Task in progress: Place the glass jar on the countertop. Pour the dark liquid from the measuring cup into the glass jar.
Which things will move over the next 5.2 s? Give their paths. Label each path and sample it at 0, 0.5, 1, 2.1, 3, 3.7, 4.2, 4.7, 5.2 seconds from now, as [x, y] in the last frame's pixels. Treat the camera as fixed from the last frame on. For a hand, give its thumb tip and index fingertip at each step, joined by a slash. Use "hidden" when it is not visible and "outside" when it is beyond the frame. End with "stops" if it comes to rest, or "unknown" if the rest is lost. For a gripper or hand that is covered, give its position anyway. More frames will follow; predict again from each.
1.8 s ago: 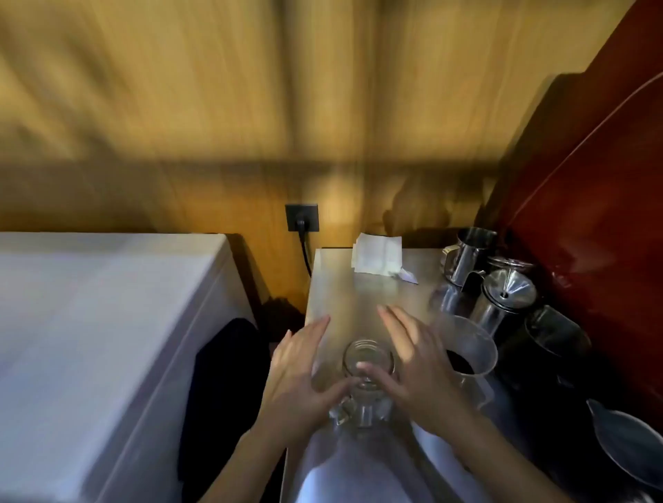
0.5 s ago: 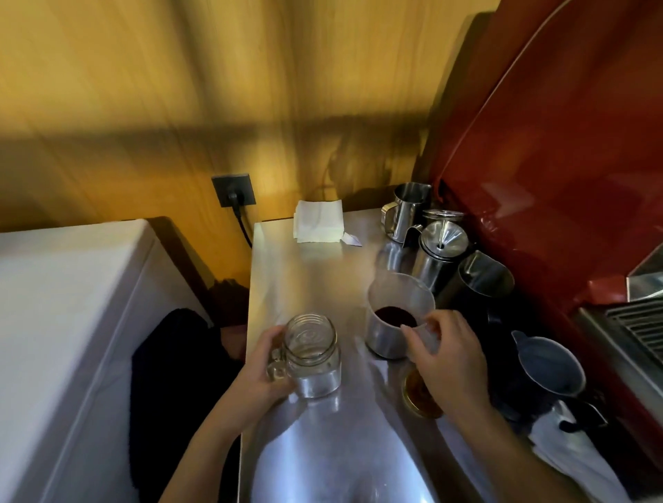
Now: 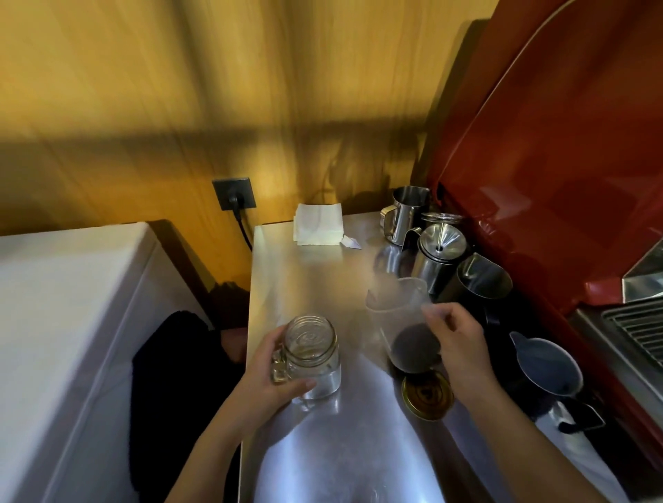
clear plastic measuring cup: [404, 325] [388, 304] [341, 301] [303, 311] [288, 302] [288, 294] stops
left hand: [319, 385]/[301, 327] [324, 384]/[295, 323] [336, 369]/[304, 319] [333, 370]/[299, 319] stops
right hand: [424, 309]/[421, 318] [417, 266]/[415, 258] [350, 260]/[349, 256] [288, 298]/[296, 277] [282, 307]/[301, 290] [287, 309]/[306, 294] [283, 308]/[300, 293] [281, 311]/[297, 299] [280, 315]/[297, 301]

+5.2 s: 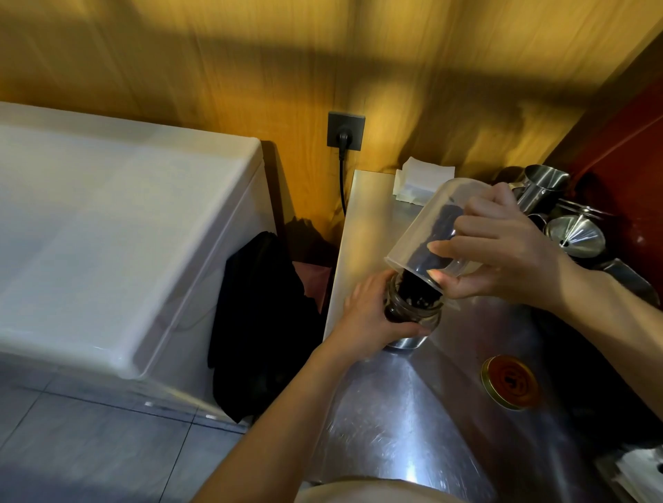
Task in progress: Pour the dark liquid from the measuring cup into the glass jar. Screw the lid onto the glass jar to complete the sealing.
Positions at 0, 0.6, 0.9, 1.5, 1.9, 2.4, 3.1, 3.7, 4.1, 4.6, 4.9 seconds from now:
clear plastic measuring cup: [435, 235] [444, 237] [445, 237] [451, 244] [470, 245] [492, 250] [517, 297] [525, 298] stops
gold metal jar lid: [510, 383] [510, 383] [510, 383] [510, 383] [510, 383] [510, 383] [510, 383] [510, 383] [513, 380] [451, 300] [421, 305]
glass jar with handle: [412, 312] [413, 312] [412, 313] [411, 315] [413, 315] [408, 318] [408, 311] [409, 313] [409, 315] [408, 324] [408, 335]
left hand: [429, 327]/[406, 273] [433, 328]/[407, 275] [432, 328]/[405, 274] [431, 327]/[404, 279] [436, 331]/[407, 283] [432, 331]/[402, 276] [426, 331]/[401, 274] [428, 333]/[406, 276] [430, 336]/[402, 279] [434, 339]/[406, 283] [433, 343]/[408, 289]
right hand: [424, 255]/[436, 247] [424, 258]/[440, 250] [425, 264]/[443, 254] [428, 272]/[444, 260] [438, 270]/[457, 258] [451, 266]/[470, 253] [548, 287]/[533, 299] [496, 363]/[514, 345] [488, 391]/[509, 364] [426, 318]/[448, 276] [409, 326]/[413, 278]

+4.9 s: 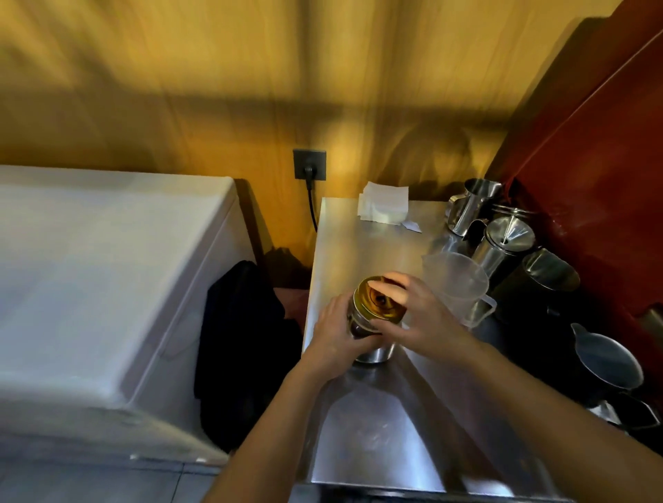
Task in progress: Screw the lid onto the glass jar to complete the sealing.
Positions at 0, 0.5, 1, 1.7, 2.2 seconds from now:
glass jar with handle: [373, 332] [374, 336] [376, 338] [383, 340] [384, 343]
left hand: [394, 335]/[370, 291] [398, 343]/[377, 292] [398, 339]/[374, 296] [399, 343]/[378, 304] [404, 347]/[381, 299]
right hand: [372, 323]/[371, 281] [378, 327]/[353, 290] [372, 335]/[350, 297] [356, 325]/[381, 290] [380, 335]/[360, 294]

